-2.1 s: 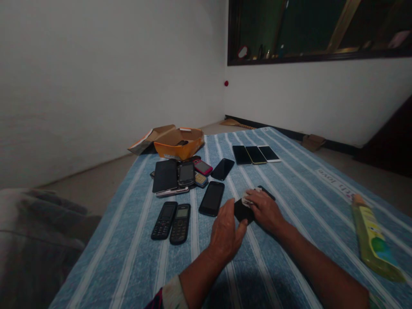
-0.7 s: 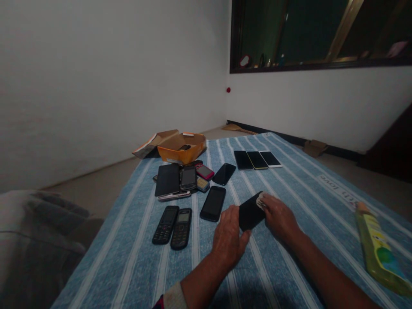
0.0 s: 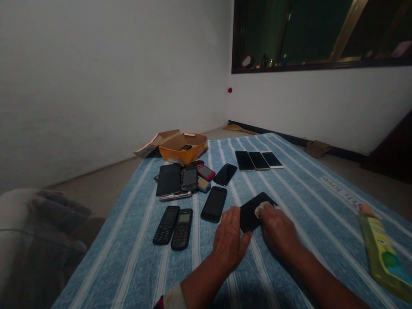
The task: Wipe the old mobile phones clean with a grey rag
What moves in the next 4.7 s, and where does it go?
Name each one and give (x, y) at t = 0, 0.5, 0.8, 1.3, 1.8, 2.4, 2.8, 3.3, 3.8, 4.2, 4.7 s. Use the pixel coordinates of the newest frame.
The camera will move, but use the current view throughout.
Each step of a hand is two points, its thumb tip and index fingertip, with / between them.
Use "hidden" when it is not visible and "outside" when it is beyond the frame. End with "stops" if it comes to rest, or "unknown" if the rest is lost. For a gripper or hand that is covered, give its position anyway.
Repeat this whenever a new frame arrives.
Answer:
grey rag: (260, 209) (254, 209) (244, 213) (249, 206) (258, 199) (253, 205) (252, 215) (262, 210) (245, 223) (240, 219) (242, 217)
left hand: (245, 233)/(243, 210) (245, 233)/(243, 210) (245, 232)/(242, 207) (245, 233)/(241, 206) (244, 233)/(241, 206) (247, 236)/(241, 208) (250, 238)/(245, 215) (249, 240)/(245, 217) (243, 241)/(238, 209) (235, 224)/(233, 206) (235, 219)/(231, 205)
right hand: (265, 218)/(257, 217) (260, 218)/(248, 213) (249, 218)/(237, 214) (255, 209)/(244, 205) (262, 202)/(254, 197) (256, 210)/(247, 205) (257, 221)/(247, 216) (266, 218)/(257, 211) (251, 233)/(240, 229) (248, 236)/(230, 227) (247, 233)/(229, 223)

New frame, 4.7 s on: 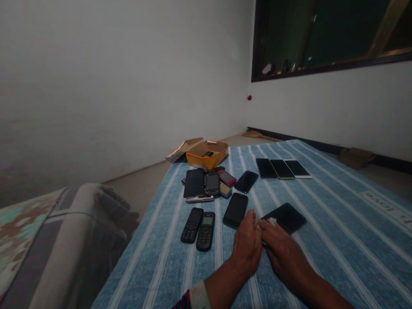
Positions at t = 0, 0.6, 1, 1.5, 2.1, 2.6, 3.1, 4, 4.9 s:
grey rag: (264, 224) (263, 222) (262, 221) (261, 220) (268, 219) (266, 220) (264, 219) (282, 212) (276, 227)
left hand: (257, 225)/(253, 211) (259, 223)/(256, 212) (259, 223)/(256, 212) (259, 222)/(256, 212) (268, 241)/(260, 218) (269, 239)/(256, 218) (268, 234)/(261, 219) (262, 236)/(267, 220) (269, 233)/(274, 238)
right hand: (270, 242)/(251, 229) (266, 238)/(250, 225) (266, 237)/(250, 222) (264, 233)/(250, 222) (272, 223)/(262, 216) (272, 224)/(261, 216) (270, 222)/(257, 214) (281, 212)/(276, 214) (276, 225)/(273, 230)

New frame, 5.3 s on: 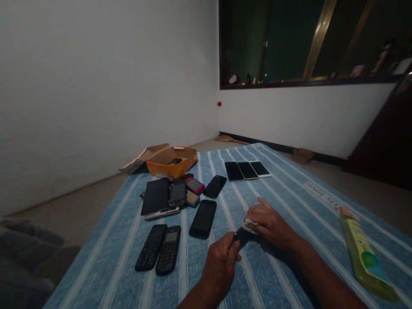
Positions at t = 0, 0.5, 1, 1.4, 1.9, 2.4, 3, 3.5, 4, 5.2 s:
grey rag: (250, 226) (268, 210) (237, 237) (253, 221) (268, 211) (271, 212) (273, 208) (260, 209) hidden (271, 214)
right hand: (249, 223)/(247, 229) (267, 207)/(263, 213) (238, 234)/(236, 239) (252, 220)/(250, 225) (263, 206)/(262, 209) (268, 199)/(266, 201) (277, 198)/(270, 194) (265, 210)/(253, 204) (263, 213)/(251, 212) (267, 205)/(263, 200)

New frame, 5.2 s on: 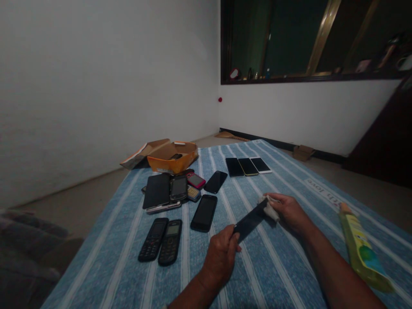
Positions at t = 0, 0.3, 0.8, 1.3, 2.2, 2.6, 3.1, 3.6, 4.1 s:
dark smartphone: (249, 222) (249, 221) (248, 220) (223, 236) (230, 229) (227, 232) (230, 229) (228, 229) (233, 222)
grey rag: (270, 209) (270, 211) (273, 211) (236, 238) (248, 222) (241, 229) (252, 218) (244, 228) (251, 227)
left hand: (238, 235)/(242, 239) (237, 234)/(242, 236) (235, 237)/(240, 239) (228, 230)/(229, 242) (226, 223)/(227, 234) (226, 224)/(228, 236) (224, 225)/(223, 240) (220, 221)/(224, 230) (224, 224)/(228, 232)
right hand: (267, 201)/(263, 196) (266, 202)/(261, 198) (269, 198)/(261, 195) (233, 220)/(224, 227) (247, 209)/(234, 202) (234, 215)/(223, 214) (247, 203)/(242, 197) (238, 217)/(235, 211) (241, 211)/(238, 211)

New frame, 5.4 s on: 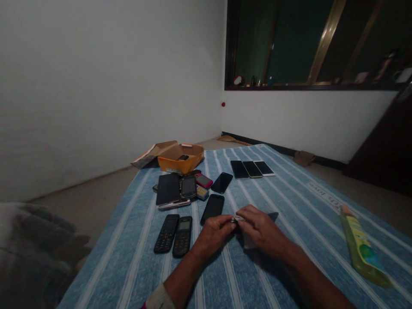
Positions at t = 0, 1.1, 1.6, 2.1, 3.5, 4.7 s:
grey rag: (246, 233) (255, 225) (260, 220) (257, 220) (248, 222) (250, 226)
right hand: (239, 221)/(237, 228) (255, 217)/(246, 224) (264, 216)/(253, 221) (259, 217)/(250, 223) (251, 219)/(242, 225) (251, 220)/(243, 225)

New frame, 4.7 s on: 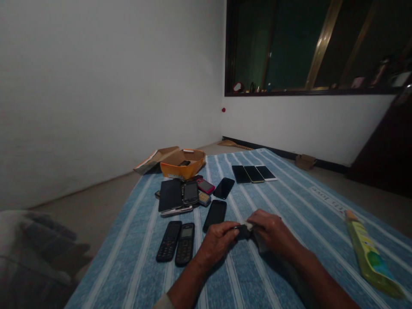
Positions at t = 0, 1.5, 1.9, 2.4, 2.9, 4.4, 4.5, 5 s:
dark smartphone: (251, 228) (242, 221) (242, 221) (244, 220) (243, 222) (244, 221) stops
grey rag: (254, 233) (262, 215) (258, 211) (239, 219) (261, 216) (235, 236) stops
left hand: (239, 231)/(244, 233) (233, 221)/(234, 228) (233, 220)/(234, 225) (234, 220)/(235, 227) (234, 221)/(236, 226) (232, 223)/(230, 238) (232, 224)/(231, 238) (234, 225)/(239, 229)
right hand: (255, 226)/(246, 232) (262, 208)/(252, 209) (261, 206)/(251, 202) (242, 219)/(234, 223) (261, 208)/(249, 208) (232, 219)/(227, 218) (232, 221)/(229, 223) (237, 225)/(233, 228)

